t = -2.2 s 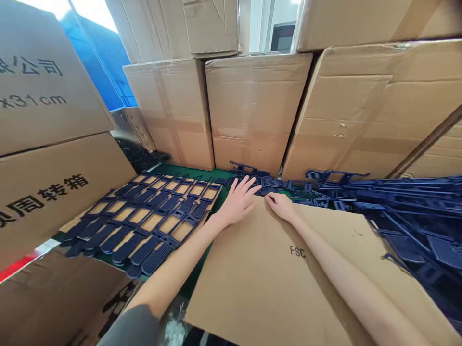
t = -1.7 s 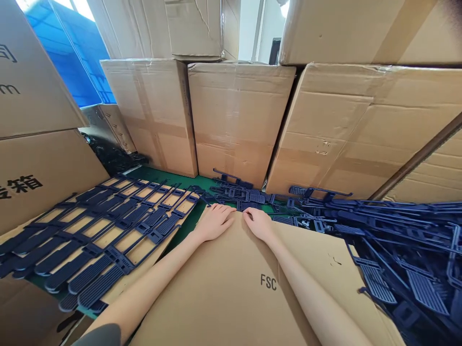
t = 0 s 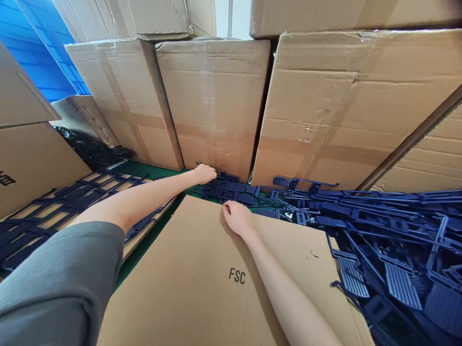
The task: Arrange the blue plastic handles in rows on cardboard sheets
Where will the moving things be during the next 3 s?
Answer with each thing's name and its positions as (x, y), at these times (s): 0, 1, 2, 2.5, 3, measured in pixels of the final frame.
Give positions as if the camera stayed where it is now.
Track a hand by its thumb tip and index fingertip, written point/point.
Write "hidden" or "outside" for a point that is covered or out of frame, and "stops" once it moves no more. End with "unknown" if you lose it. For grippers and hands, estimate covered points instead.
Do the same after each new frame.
blue plastic handle: (211, 178) (186, 247) (177, 239) (177, 240) (175, 232)
left hand: (219, 181)/(220, 175) (184, 238)/(190, 214) (157, 249)/(164, 225) (177, 227)/(179, 205) (232, 229)/(245, 214)

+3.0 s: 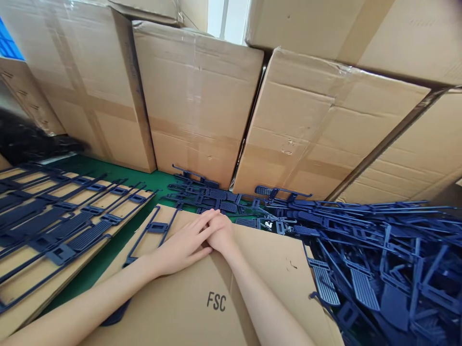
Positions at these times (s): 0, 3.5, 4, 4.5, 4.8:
blue plastic handle: (139, 252) (139, 252) (139, 252) (139, 252) (140, 266)
left hand: (211, 246)/(227, 227) (206, 245)/(225, 229) (206, 245)/(226, 228) (181, 224)/(191, 207) (169, 236)/(180, 215)

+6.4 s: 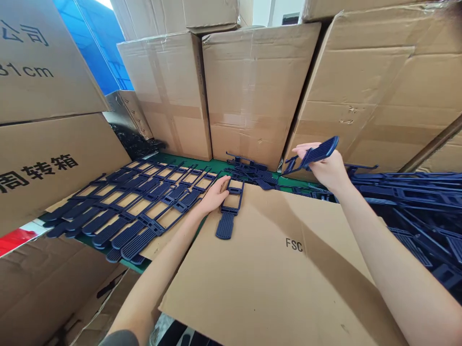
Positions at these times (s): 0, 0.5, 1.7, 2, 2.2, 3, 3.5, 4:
blue plastic handle: (309, 158) (268, 205) (242, 243) (244, 246) (219, 285) (203, 275) (198, 274) (198, 274)
blue plastic handle: hidden hidden hidden hidden hidden hidden (260, 183) (279, 174)
right hand: (300, 151)/(296, 152) (267, 197)/(257, 195) (248, 213)/(245, 214) (245, 221)/(238, 220) (226, 245)/(219, 242) (216, 235)/(214, 231) (267, 194)/(263, 184) (288, 171)/(282, 171)

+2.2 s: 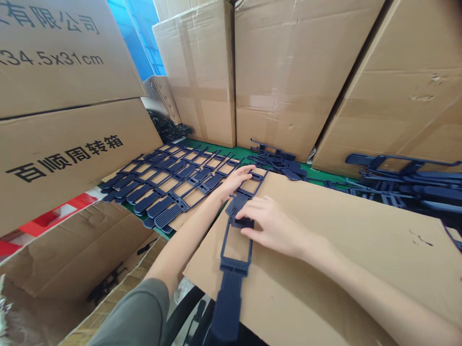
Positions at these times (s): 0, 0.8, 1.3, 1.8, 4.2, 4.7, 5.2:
blue plastic handle: (235, 262) (220, 251) (217, 249) stops
blue plastic handle: hidden hidden (285, 171) (310, 160) (276, 203) (273, 199) (267, 199)
right hand: (245, 227)/(238, 224) (235, 216)/(234, 213) (293, 183)/(289, 172) (323, 158)/(315, 157) (284, 188)/(276, 183) (278, 191)/(275, 182) (274, 195)/(272, 187)

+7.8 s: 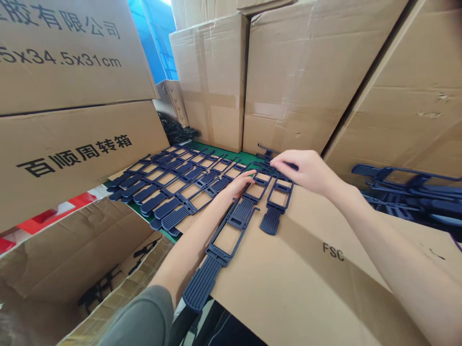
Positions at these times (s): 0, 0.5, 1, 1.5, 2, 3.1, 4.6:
blue plastic handle: hidden (302, 179) (302, 179) (302, 179) (305, 180) (327, 157) (298, 195)
right hand: (278, 170)/(273, 175) (318, 188)/(310, 183) (317, 187)/(311, 183) (317, 191)/(315, 180) (321, 188)/(318, 183) (343, 165)/(343, 160) (312, 155)/(318, 164)

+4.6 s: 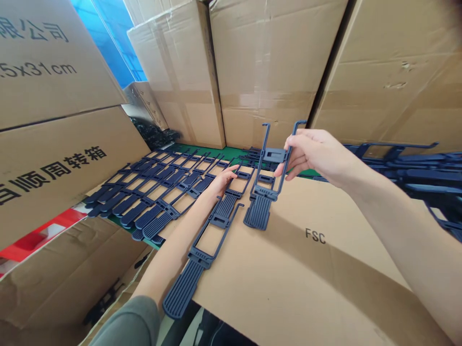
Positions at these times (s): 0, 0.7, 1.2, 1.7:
blue plastic handle: (268, 187) (251, 259) (247, 268) (229, 273)
right hand: (279, 143)/(287, 152) (275, 212)/(275, 212) (278, 215)/(276, 215) (273, 217)/(284, 221)

